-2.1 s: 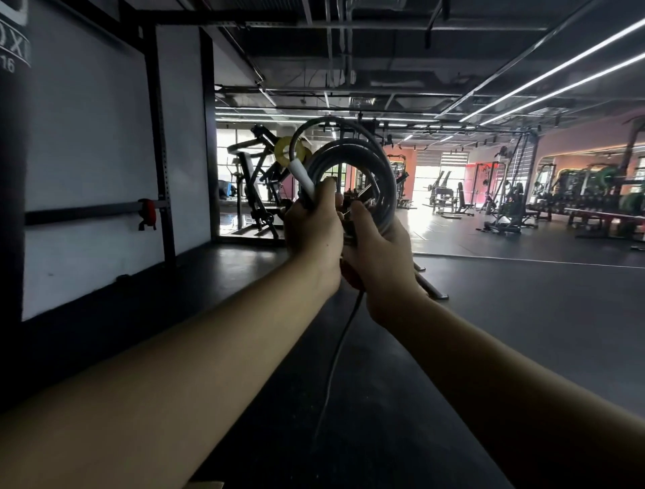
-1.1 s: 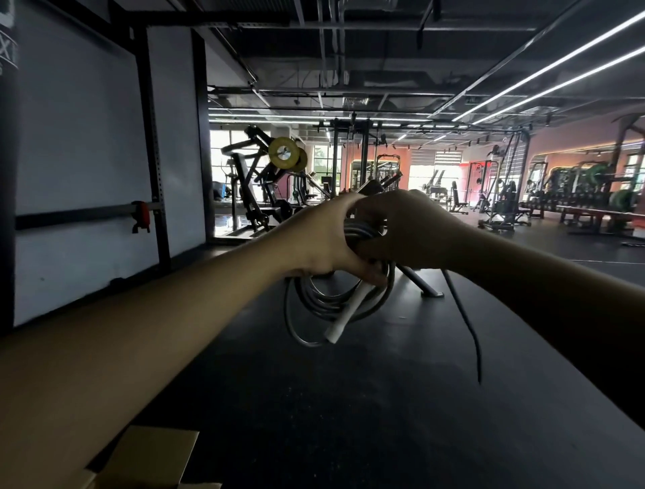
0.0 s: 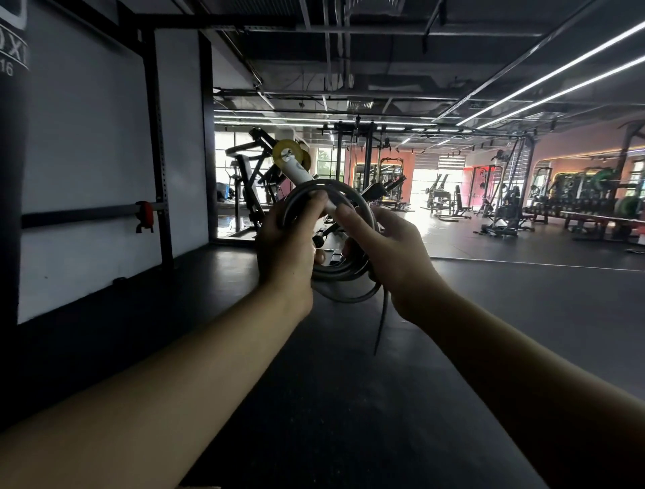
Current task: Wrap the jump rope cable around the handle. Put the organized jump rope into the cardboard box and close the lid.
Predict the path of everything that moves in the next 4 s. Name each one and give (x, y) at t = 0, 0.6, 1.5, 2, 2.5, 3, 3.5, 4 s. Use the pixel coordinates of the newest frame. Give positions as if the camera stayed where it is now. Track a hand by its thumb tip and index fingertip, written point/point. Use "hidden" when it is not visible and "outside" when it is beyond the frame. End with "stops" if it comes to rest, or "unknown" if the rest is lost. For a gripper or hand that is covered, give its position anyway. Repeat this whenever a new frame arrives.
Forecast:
jump rope with white handle: (329, 230) (354, 268) (357, 219) (334, 244) (253, 285) (33, 382) (53, 479) outside
left hand: (322, 196)/(316, 198) (356, 270)/(367, 224) (344, 194)/(343, 219) (338, 214)/(325, 226) (237, 236)/(236, 260) (39, 338)/(54, 341) (14, 473)/(35, 463) outside
right hand: (345, 211)/(345, 225) (343, 235)/(345, 223) (371, 206)/(361, 226) (350, 219)/(348, 239) (270, 254)/(264, 267) (112, 325)/(100, 347) (90, 439)/(82, 449) outside

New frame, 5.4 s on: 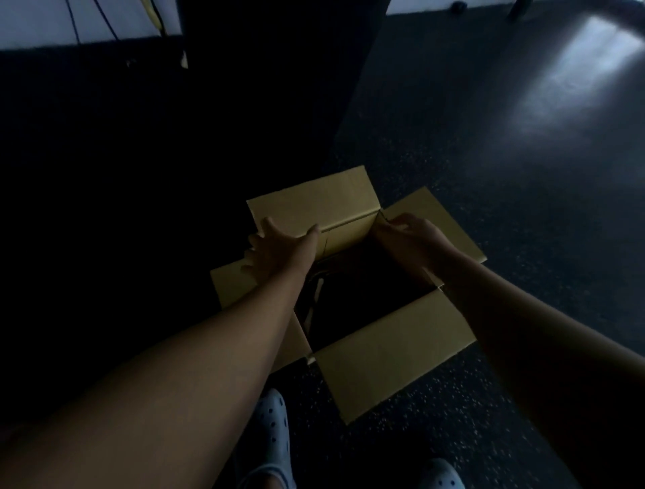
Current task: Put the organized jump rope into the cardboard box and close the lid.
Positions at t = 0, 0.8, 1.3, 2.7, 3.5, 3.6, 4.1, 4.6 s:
left hand: (314, 224)/(267, 220) (262, 273)/(209, 280) (321, 248)/(312, 239) (342, 266)/(326, 228) (336, 214)/(323, 171) (333, 213)/(321, 171) (353, 216)/(344, 173) (371, 240)/(369, 242)
right hand: (380, 221)/(387, 227) (411, 237)/(444, 208) (369, 245)/(388, 230) (356, 280)/(363, 247) (387, 360)/(368, 310) (394, 375)/(366, 315) (404, 373)/(373, 324) (369, 297)/(363, 252)

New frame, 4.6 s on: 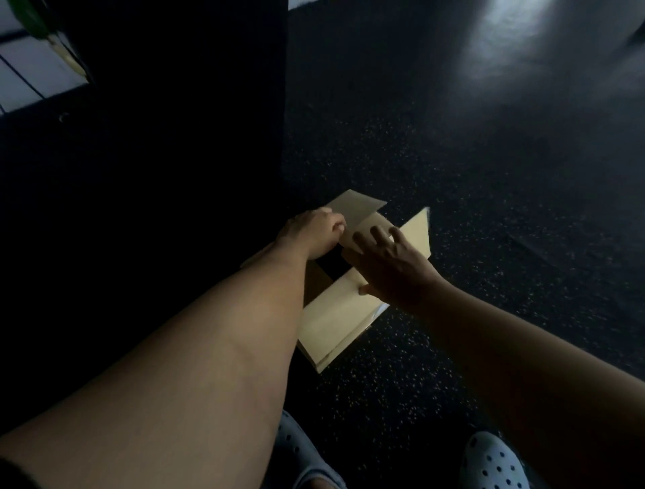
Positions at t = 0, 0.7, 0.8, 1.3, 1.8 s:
left hand: (344, 226)/(344, 228) (326, 281)/(331, 262) (326, 281)/(331, 261) (324, 278)/(331, 252) (332, 254)/(327, 232)
right hand: (357, 286)/(338, 240) (334, 279)/(326, 255) (333, 278)/(326, 260) (333, 278)/(324, 254) (334, 247)/(331, 229)

